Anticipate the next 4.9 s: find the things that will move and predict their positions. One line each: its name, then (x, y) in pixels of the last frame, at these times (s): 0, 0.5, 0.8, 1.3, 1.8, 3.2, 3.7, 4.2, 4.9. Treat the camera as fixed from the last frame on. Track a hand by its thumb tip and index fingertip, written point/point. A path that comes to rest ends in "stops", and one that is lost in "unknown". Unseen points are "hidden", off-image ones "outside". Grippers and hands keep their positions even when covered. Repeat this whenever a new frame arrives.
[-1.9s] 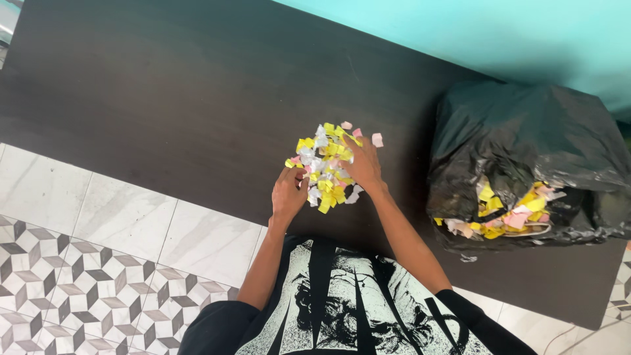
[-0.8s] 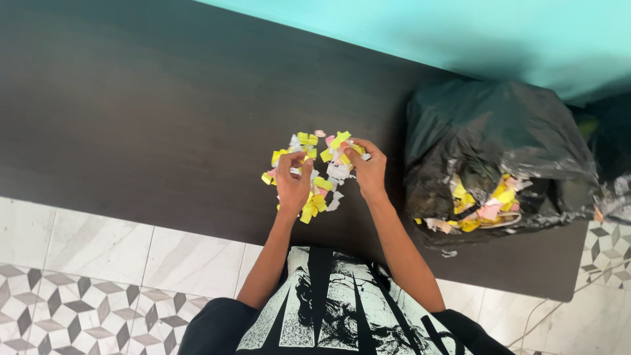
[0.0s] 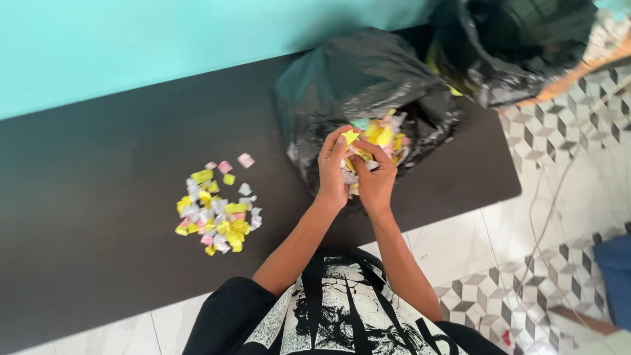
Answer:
handful of yellow, white and pink paper scraps: (352, 156) (377, 150) (378, 154) (356, 143) (352, 144) (339, 143) (337, 146) (356, 150) (356, 150)
left hand: (342, 138)/(350, 127) (364, 138)/(367, 136) (358, 134)/(364, 131) (337, 128)/(338, 128) (350, 130)/(348, 129) (348, 147)/(340, 126) (337, 144)/(336, 130) (305, 177)/(302, 170) (258, 222)/(253, 213)
right hand: (352, 156)/(355, 145) (383, 155)/(386, 140) (387, 150)/(391, 141) (378, 148)/(381, 123) (355, 151)/(357, 140) (351, 148)/(351, 144) (349, 149)/(350, 145) (324, 193)/(341, 196) (284, 225)/(278, 203)

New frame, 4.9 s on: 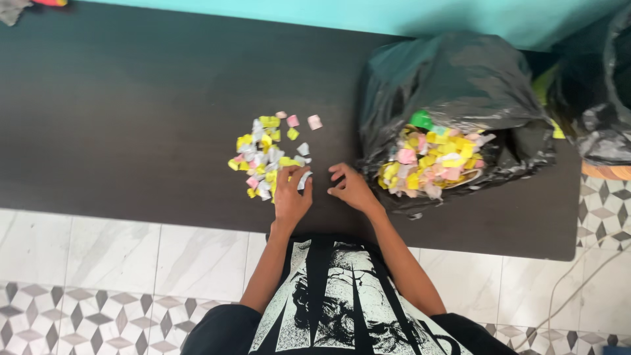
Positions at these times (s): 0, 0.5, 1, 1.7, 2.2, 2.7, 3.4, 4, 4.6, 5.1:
handful of mostly yellow and pink paper scraps: hidden hidden (288, 172) (311, 155) (337, 153) (396, 154) (440, 155) (447, 146) (440, 139) (429, 142)
left hand: (309, 179)/(308, 169) (269, 192)/(253, 172) (285, 175)/(281, 168) (290, 164)/(289, 153) (308, 144)/(320, 131) (387, 146)/(393, 131) (440, 146)/(439, 138) (442, 136)/(437, 131) (430, 143)/(444, 132) (435, 147)/(434, 133)
right hand: (328, 192)/(330, 169) (300, 190)/(314, 154) (289, 185)/(295, 159) (315, 165)/(319, 152) (340, 162)/(342, 147) (396, 165)/(406, 143) (441, 165)/(453, 143) (462, 154)/(463, 151) (449, 154)/(459, 132) (436, 155)/(441, 140)

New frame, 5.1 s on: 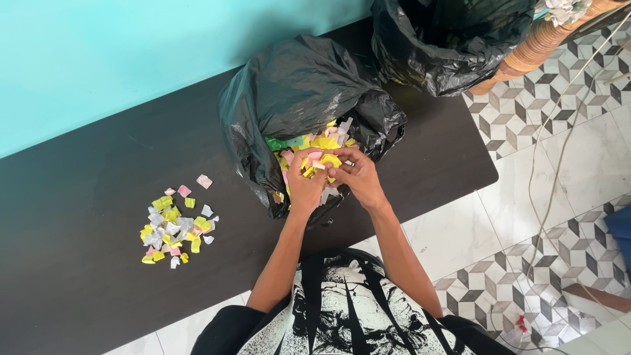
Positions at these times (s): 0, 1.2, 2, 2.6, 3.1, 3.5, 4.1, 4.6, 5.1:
handful of mostly yellow and pink paper scraps: (320, 162) (310, 161) (310, 165) (301, 165) (298, 163) (298, 165) (301, 166) (309, 157) (308, 165)
left hand: (327, 163)/(320, 153) (314, 158)/(312, 153) (317, 169)/(314, 157) (296, 175)/(296, 148) (289, 170)/(287, 149) (286, 177)/(292, 153) (306, 172)/(297, 155) (298, 171)/(288, 163) (282, 166)/(278, 160)
right hand: (332, 170)/(332, 153) (326, 165)/(326, 158) (320, 162)/(322, 160) (309, 168)/(310, 158) (313, 159)/(314, 154) (313, 164)/(312, 161) (308, 165)/(309, 158) (321, 153)/(321, 145) (321, 156)/(317, 148)

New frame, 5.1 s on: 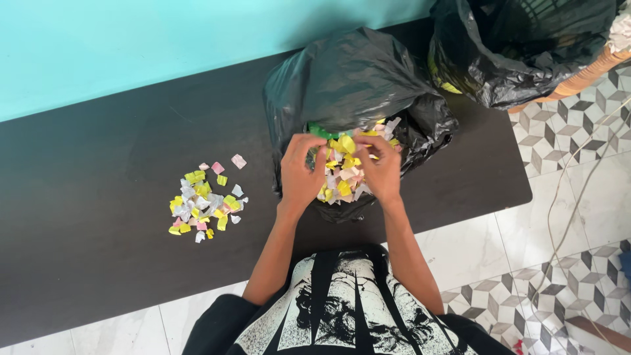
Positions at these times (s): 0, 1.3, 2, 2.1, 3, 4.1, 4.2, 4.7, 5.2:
handful of white and yellow paper scraps: hidden (252, 203) (238, 204) (240, 204) (272, 186) (359, 163) (361, 159) (344, 145) (333, 152)
left hand: (323, 148)/(321, 142) (237, 219)/(219, 209) (234, 216)/(236, 207) (237, 215)/(236, 207) (239, 199)/(239, 198) (344, 194)/(345, 189) (349, 194)/(348, 189) (342, 191)/(338, 191) (304, 187)/(299, 181)
right hand: (359, 146)/(355, 138) (265, 213)/(272, 184) (242, 216)/(240, 191) (244, 212)/(243, 196) (267, 187)/(266, 185) (353, 168)/(352, 159) (356, 165)/(357, 154) (345, 156)/(348, 140) (332, 154)/(336, 134)

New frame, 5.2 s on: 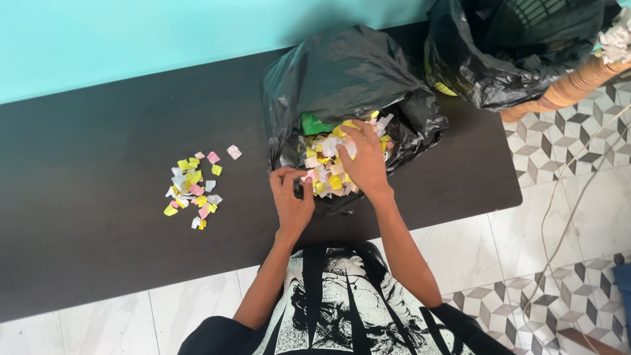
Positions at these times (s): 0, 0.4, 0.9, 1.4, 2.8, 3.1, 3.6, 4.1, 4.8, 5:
black plastic trash bag: (350, 110) (350, 110) (353, 113) (354, 79) (331, 102) (331, 109) (338, 116) (339, 108) (333, 98) (333, 95)
left hand: (309, 180)/(304, 174) (298, 180)/(267, 165) (293, 160)/(286, 157) (229, 88)/(230, 69) (225, 85)/(247, 70) (224, 98)/(261, 100) (260, 98)/(259, 95) (243, 97)/(240, 85) (182, 65)/(198, 62) (209, 78)/(214, 64)
right hand: (338, 147)/(344, 128) (383, 147)/(389, 137) (416, 141)/(416, 139) (484, 63)/(483, 59) (388, 89)/(425, 61) (406, 87)/(403, 85) (414, 91)/(403, 88) (418, 83)/(409, 76) (448, 74)/(446, 63) (436, 78)/(434, 72)

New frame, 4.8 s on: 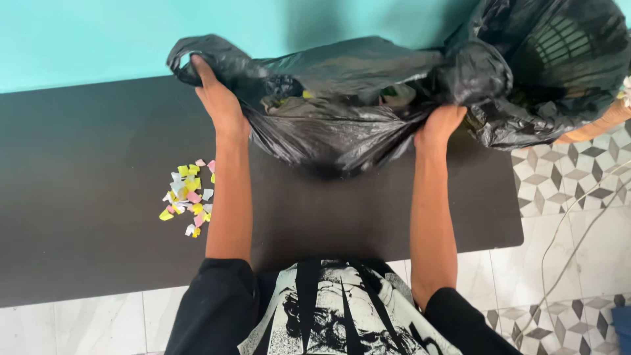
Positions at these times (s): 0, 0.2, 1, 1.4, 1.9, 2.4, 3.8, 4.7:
black plastic trash bag: (340, 106) (340, 104) (359, 116) (381, 129) stops
bunch of small colored paper scraps: (188, 196) (188, 196) (188, 196) (188, 196) (188, 196) (170, 212) (201, 202) (253, 186)
left hand: (196, 63)/(211, 62) (222, 78)/(226, 65) (273, 169)/(258, 159) (261, 204)/(258, 204) (239, 233)/(219, 219) (228, 231)/(203, 209) (223, 221)/(198, 206) (260, 179)/(279, 161)
right hand: (453, 92)/(451, 81) (441, 94)/(439, 89) (437, 161)/(464, 140) (353, 203)/(372, 200) (266, 205)/(281, 174) (224, 195)/(232, 160) (243, 185)/(245, 180) (281, 184)/(279, 175)

